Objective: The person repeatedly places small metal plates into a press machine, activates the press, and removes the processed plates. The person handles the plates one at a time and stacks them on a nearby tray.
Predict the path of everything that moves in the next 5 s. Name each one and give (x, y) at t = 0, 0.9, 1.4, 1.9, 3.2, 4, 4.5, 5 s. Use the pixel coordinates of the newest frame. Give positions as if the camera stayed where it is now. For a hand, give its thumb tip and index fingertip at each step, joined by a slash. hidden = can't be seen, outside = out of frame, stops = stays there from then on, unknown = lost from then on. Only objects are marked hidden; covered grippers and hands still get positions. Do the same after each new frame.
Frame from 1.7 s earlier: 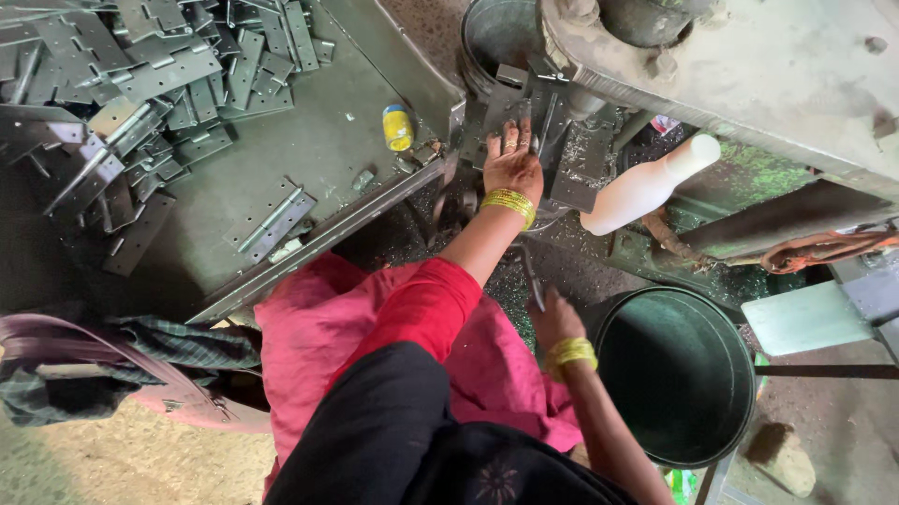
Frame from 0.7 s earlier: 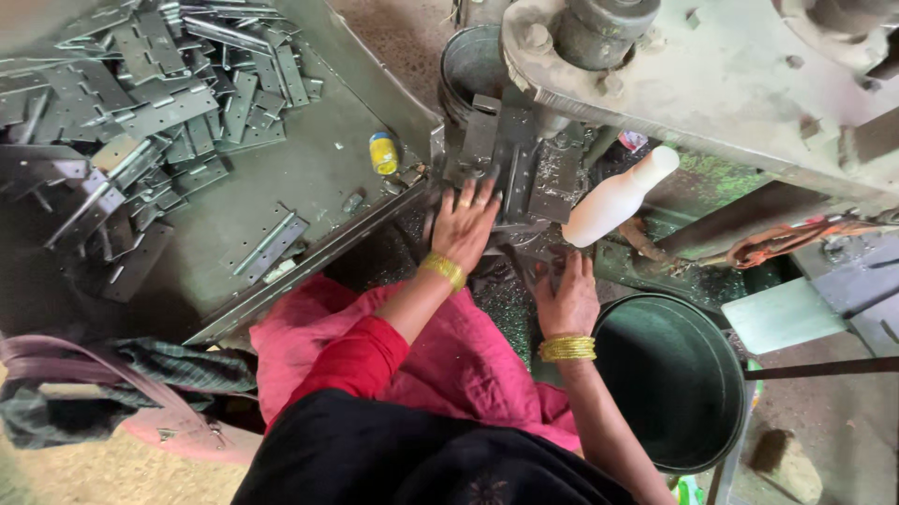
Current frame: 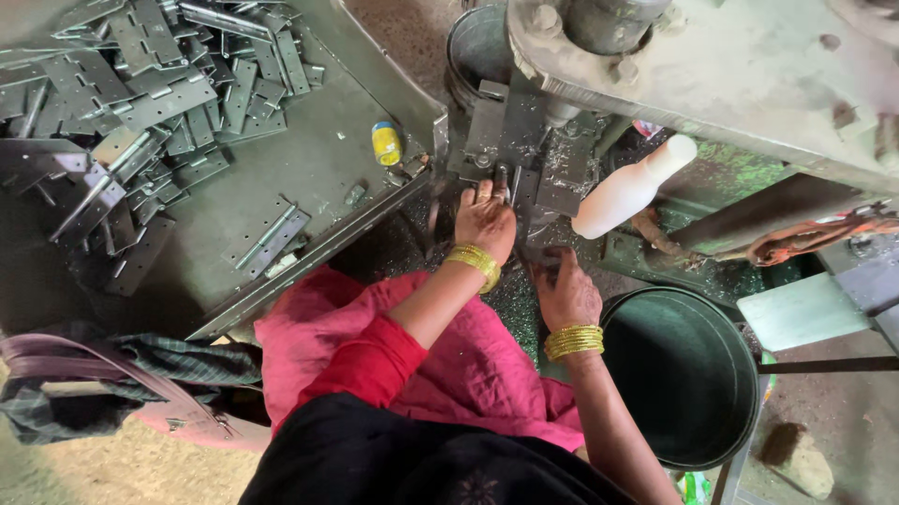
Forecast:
bent metal lever handle: (530, 264) (518, 287) (526, 287) (526, 289) (534, 277) (522, 282) (531, 276) (519, 291)
steel hinge: (514, 189) (514, 165) (518, 147) (517, 123) (526, 116) (526, 116) (526, 116) hidden
steel hinge: (268, 238) (268, 238) (268, 238) (268, 238) (282, 198) (516, 172) (521, 155) (521, 132)
left hand: (502, 213)/(500, 208) (503, 182)/(503, 154) (503, 180)/(503, 149) (514, 150)/(501, 123) (296, 191)/(294, 176) (511, 193)/(505, 169) (510, 182)/(510, 154) (514, 174)/(513, 147)
right hand: (538, 272)/(553, 256) (517, 308)/(532, 304) (524, 317)/(539, 309) (527, 317)/(541, 313) (532, 296)/(556, 282) (520, 309)/(539, 293) (529, 314)/(545, 308) (522, 320)/(536, 310)

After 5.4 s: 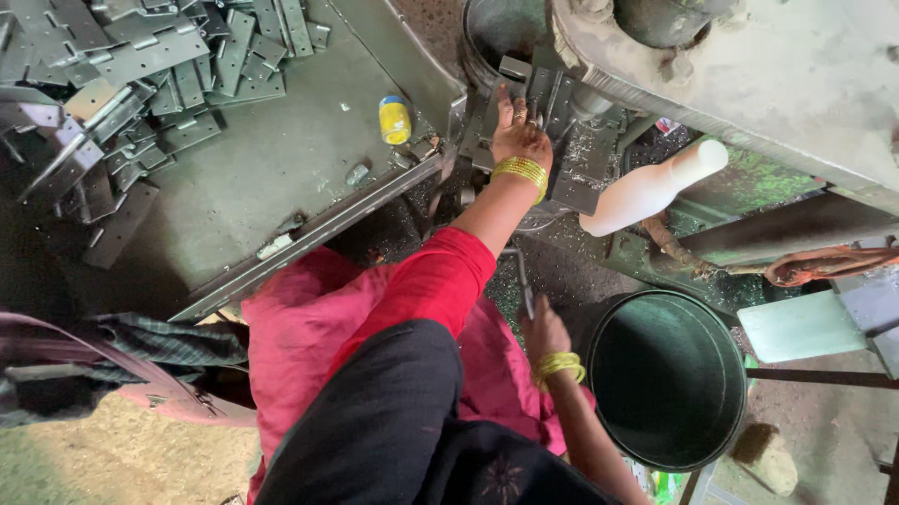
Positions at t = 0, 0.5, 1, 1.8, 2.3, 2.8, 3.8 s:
bent metal lever handle: (524, 283) (534, 257) (527, 263) (524, 275) (531, 283) (535, 272) (528, 271)
steel hinge: (551, 105) (535, 164) (539, 153) (542, 149) (543, 134) (550, 108) (557, 108)
left hand: (531, 151)/(533, 124) (520, 203)/(523, 172) (544, 167)/(537, 161) (524, 180)/(521, 176) (531, 171)/(529, 158) (528, 146)/(521, 116) (108, 200)/(87, 193)
right hand: (527, 317)/(542, 302) (550, 276)/(591, 257) (540, 275)/(563, 259) (522, 299)/(542, 287) (527, 303)/(541, 302) (530, 307)/(544, 300) (548, 292)/(562, 285)

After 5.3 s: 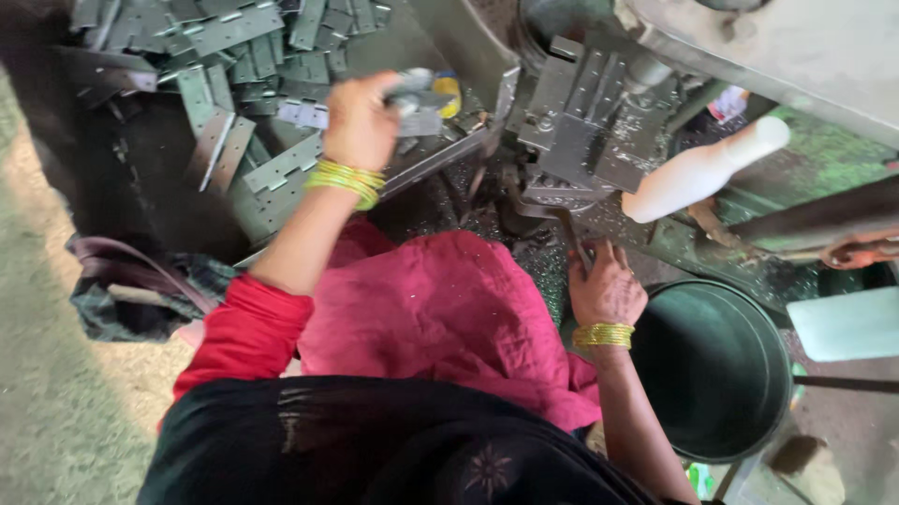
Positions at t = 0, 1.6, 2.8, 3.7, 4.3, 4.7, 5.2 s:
bent metal lever handle: (575, 241) (572, 261) (571, 255) (578, 241) (578, 231) (571, 246) (570, 250)
steel hinge: (414, 95) (583, 137) (595, 95) (577, 154) (574, 152) (566, 154) (579, 136)
left hand: (397, 115)/(412, 89) (556, 166)/(554, 172) (569, 154)/(568, 132) (554, 195)/(561, 171) (569, 156)/(566, 146) (583, 182)/(569, 152) (561, 172)/(559, 161)
right hand: (576, 258)/(595, 248) (564, 290)/(580, 291) (561, 281)/(577, 283) (584, 261)/(604, 249) (577, 255)/(596, 236) (566, 270)/(587, 252) (569, 283)/(590, 267)

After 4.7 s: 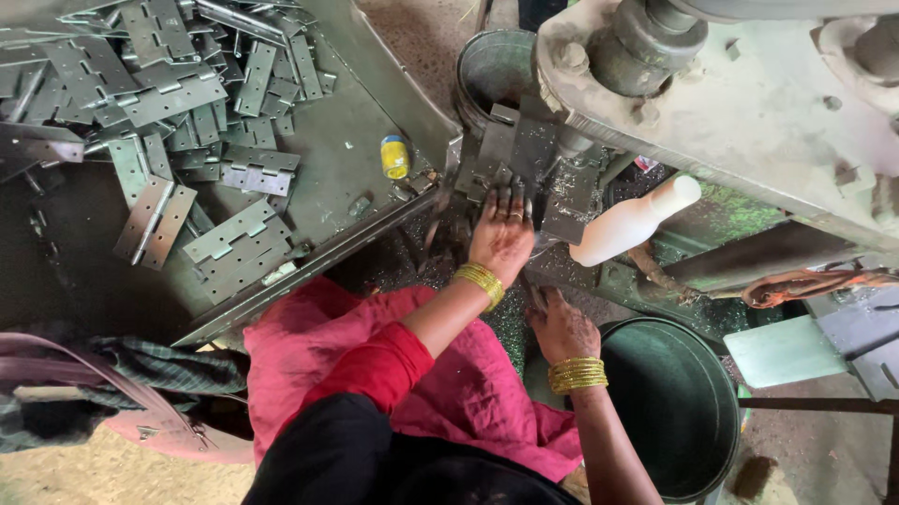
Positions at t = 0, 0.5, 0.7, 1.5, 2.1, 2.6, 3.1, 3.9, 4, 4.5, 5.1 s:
bent metal lever handle: (530, 288) (528, 288) (516, 309) (517, 305) (519, 307) (525, 312) (533, 292) (542, 281) stops
steel hinge: (517, 201) (528, 182) (533, 183) (533, 165) (537, 149) (543, 143) (552, 146) stops
steel hinge: (258, 171) (258, 171) (258, 171) (258, 171) (258, 171) (258, 171) (270, 166) (518, 224) (530, 221) (524, 206) (272, 244)
left hand: (535, 226)/(520, 198) (514, 217)/(511, 205) (513, 211)/(517, 194) (522, 213)/(521, 185) (534, 186)/(526, 171) (527, 175)/(526, 156) (282, 177)/(270, 167) (502, 180)/(501, 166) (510, 185)/(512, 164) (527, 229)/(525, 209) (283, 246)/(262, 207)
right hand: (527, 311)/(544, 292) (530, 321)/(548, 303) (505, 341)/(527, 328) (512, 331)/(525, 331) (516, 332)/(533, 323) (520, 340)/(530, 343) (552, 312)/(559, 299) (546, 296)/(559, 287) stops

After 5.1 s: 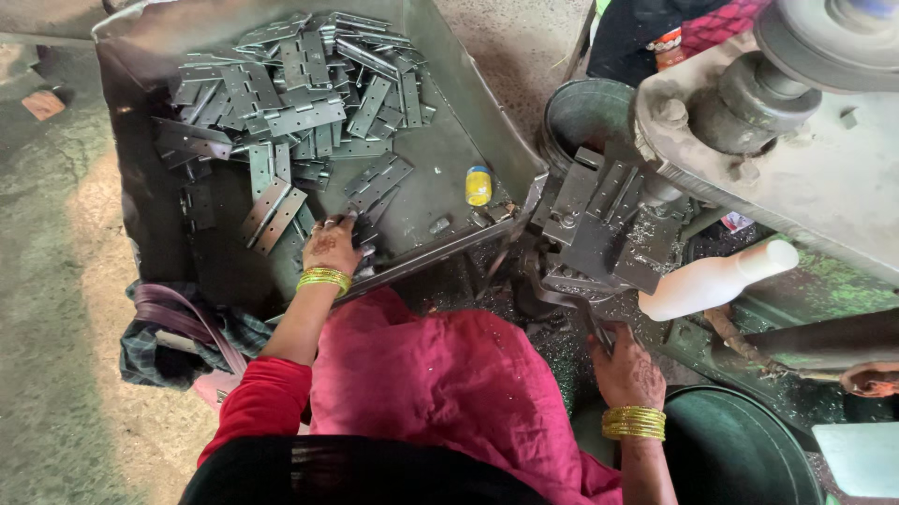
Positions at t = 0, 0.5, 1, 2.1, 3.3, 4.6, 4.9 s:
bent metal lever handle: (591, 320) (591, 324) (597, 323) (586, 336) (567, 354) (588, 338) (583, 342)
steel hinge: (354, 245) hidden hidden (334, 250) stops
steel hinge: (334, 232) (337, 229) (373, 210) (604, 225) (606, 204) (592, 245) (601, 220)
left hand: (362, 249)/(352, 214) (334, 236)/(339, 226) (362, 216)/(364, 208) (593, 249)/(593, 225) (577, 232)/(573, 215) (586, 263)/(583, 246) (591, 248)/(591, 237)
right hand: (593, 336)/(609, 324) (593, 340)/(611, 329) (595, 336)/(609, 328) (582, 363)/(598, 353) (566, 378)/(583, 377) (580, 354)/(603, 338) (576, 370)/(599, 352)

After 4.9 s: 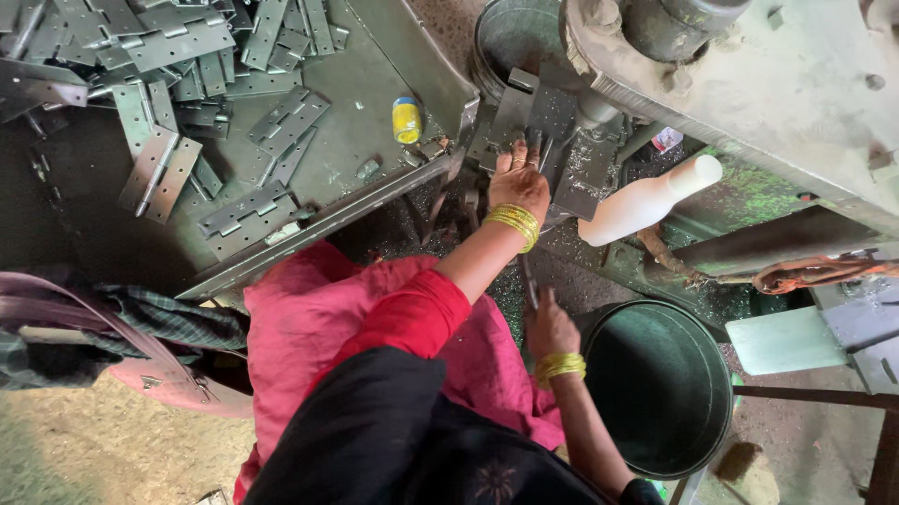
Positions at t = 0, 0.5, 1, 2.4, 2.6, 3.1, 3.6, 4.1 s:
steel hinge: (542, 157) (546, 147) (556, 134) (545, 116) (545, 116) (545, 116) hidden hidden
steel hinge: (288, 121) (288, 121) (288, 121) (423, 166) (518, 179) (542, 154) (544, 129) (549, 132)
left hand: (532, 187)/(531, 175) (533, 182)/(527, 169) (522, 170)/(522, 141) (411, 152)/(409, 139) (499, 174)/(507, 152) (522, 189)/(515, 188) (535, 175)/(528, 147) (524, 166)/(534, 136)
right hand: (524, 310)/(545, 289) (520, 315)/(539, 304) (517, 316)/(535, 308) (524, 301)/(541, 291) (524, 303)/(541, 288) (514, 313)/(537, 298) stops

